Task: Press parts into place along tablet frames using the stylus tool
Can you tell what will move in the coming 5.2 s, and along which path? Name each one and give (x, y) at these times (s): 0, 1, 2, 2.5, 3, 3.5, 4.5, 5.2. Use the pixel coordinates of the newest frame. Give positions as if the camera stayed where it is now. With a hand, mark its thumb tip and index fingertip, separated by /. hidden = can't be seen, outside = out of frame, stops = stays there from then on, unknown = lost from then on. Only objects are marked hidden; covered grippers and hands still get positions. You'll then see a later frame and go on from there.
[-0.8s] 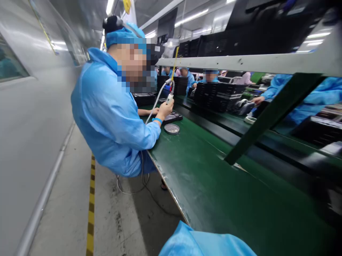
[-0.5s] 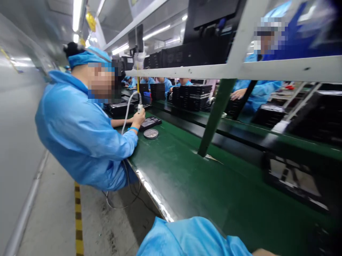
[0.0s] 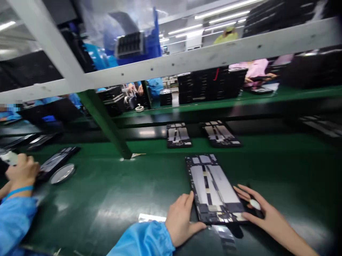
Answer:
black tweezer-like stylus with white tape: (253, 204) (230, 218) (223, 219) (223, 220) (245, 222) (246, 226) (252, 218) (247, 221)
open tablet frame with silver battery: (213, 188) (217, 182) (216, 179) stops
left hand: (206, 229)/(196, 191) (214, 219)/(212, 213) (208, 220)/(209, 221) (201, 223)/(210, 218) (201, 224)/(210, 215) (200, 224)/(209, 216) (211, 242)/(222, 237) (226, 255)/(235, 249)
right hand: (240, 204)/(239, 187) (216, 212)/(209, 204) (221, 219)/(206, 201) (224, 219)/(205, 200) (230, 213)/(219, 206) (231, 219)/(224, 219) (235, 217)/(231, 222) (234, 224)/(239, 228)

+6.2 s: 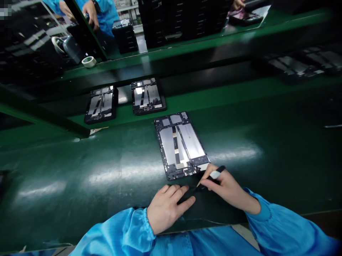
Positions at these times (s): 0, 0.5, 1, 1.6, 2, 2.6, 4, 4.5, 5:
black tweezer-like stylus with white tape: (213, 176) (186, 154) (185, 154) (185, 154) (187, 153) (198, 157) (221, 155) (197, 146) (200, 147)
open tablet frame with silver battery: (180, 146) (177, 143) (175, 143) (175, 143) (176, 142) (178, 142) (179, 119) (162, 79) (162, 79)
open tablet frame with silver battery: (148, 96) (148, 96) (148, 96) (148, 96) (148, 96) (148, 96) (148, 96) (96, 85) (109, 91)
left hand: (187, 203)/(195, 197) (167, 185)/(171, 180) (168, 184)/(171, 180) (168, 184)/(171, 180) (166, 186)/(175, 177) (166, 183)/(174, 177) (181, 147)/(182, 137) (107, 94)/(103, 92) (106, 102)/(108, 105)
right hand: (200, 177)/(203, 182) (174, 162)/(180, 162) (173, 161)/(179, 162) (174, 161)/(180, 161) (176, 161)/(181, 161) (186, 160)/(190, 163) (204, 151)/(201, 150) (188, 145)/(183, 146) (192, 143)/(184, 142)

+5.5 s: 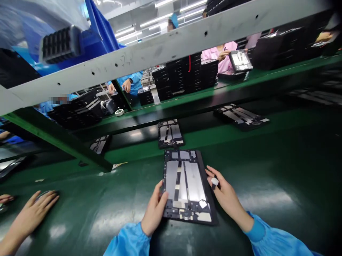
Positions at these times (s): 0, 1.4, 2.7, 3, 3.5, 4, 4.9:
black tweezer-like stylus with white tape: (215, 183) (199, 215) (213, 219) (210, 222) (220, 222) (212, 224) (226, 224)
open tablet frame with silver battery: (187, 185) (190, 179) (190, 179) (190, 179) (192, 180) stops
left hand: (166, 192)/(165, 179) (185, 216)/(187, 215) (180, 222)/(187, 214) (179, 222)/(186, 214) (180, 224)/(188, 218) (181, 223)/(187, 217) outside/(220, 254)
right hand: (207, 176)/(205, 166) (190, 213)/(181, 204) (202, 213)/(191, 203) (199, 218)/(196, 217) (207, 218)/(201, 215) (200, 222)/(195, 220) (213, 229)/(218, 233)

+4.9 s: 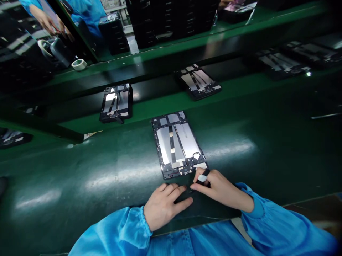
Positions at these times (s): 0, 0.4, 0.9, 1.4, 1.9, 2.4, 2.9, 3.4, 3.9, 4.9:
black tweezer-like stylus with white tape: (202, 178) (206, 166) (176, 154) (175, 153) (176, 153) (177, 152) (181, 152) (193, 157) (194, 157) (205, 146)
open tablet frame with silver battery: (177, 144) (177, 144) (172, 144) stops
left hand: (183, 202)/(194, 198) (182, 202)/(192, 198) (160, 182)/(163, 178) (158, 181)/(162, 177) (160, 180)/(164, 177) (161, 180)/(165, 176) (162, 184)/(169, 177) (162, 183)/(169, 177) (162, 184)/(172, 177) (167, 183)/(171, 176)
right hand: (190, 183)/(194, 185) (191, 172)/(195, 177) (165, 163)/(170, 162) (165, 162)/(169, 162) (166, 162)/(170, 161) (167, 162)/(172, 161) (171, 159)/(177, 160) (181, 161)/(185, 165) (182, 161)/(186, 165) (192, 144)/(193, 149)

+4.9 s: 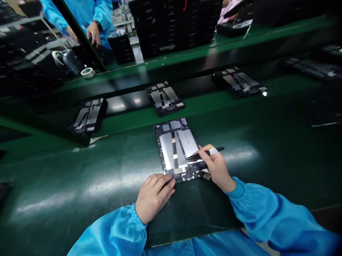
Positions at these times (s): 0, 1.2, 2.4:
black tweezer-like stylus with white tape: (209, 152) (186, 123) (184, 179)
open tablet frame with silver battery: (178, 149) (98, 111) (98, 111)
open tablet frame with silver battery: (165, 98) (162, 117) (172, 150)
left hand: (171, 189)/(175, 181) (147, 136)/(147, 126) (171, 182)/(172, 181)
right hand: (197, 150)/(197, 154) (182, 123)/(182, 118) (176, 177)/(170, 175)

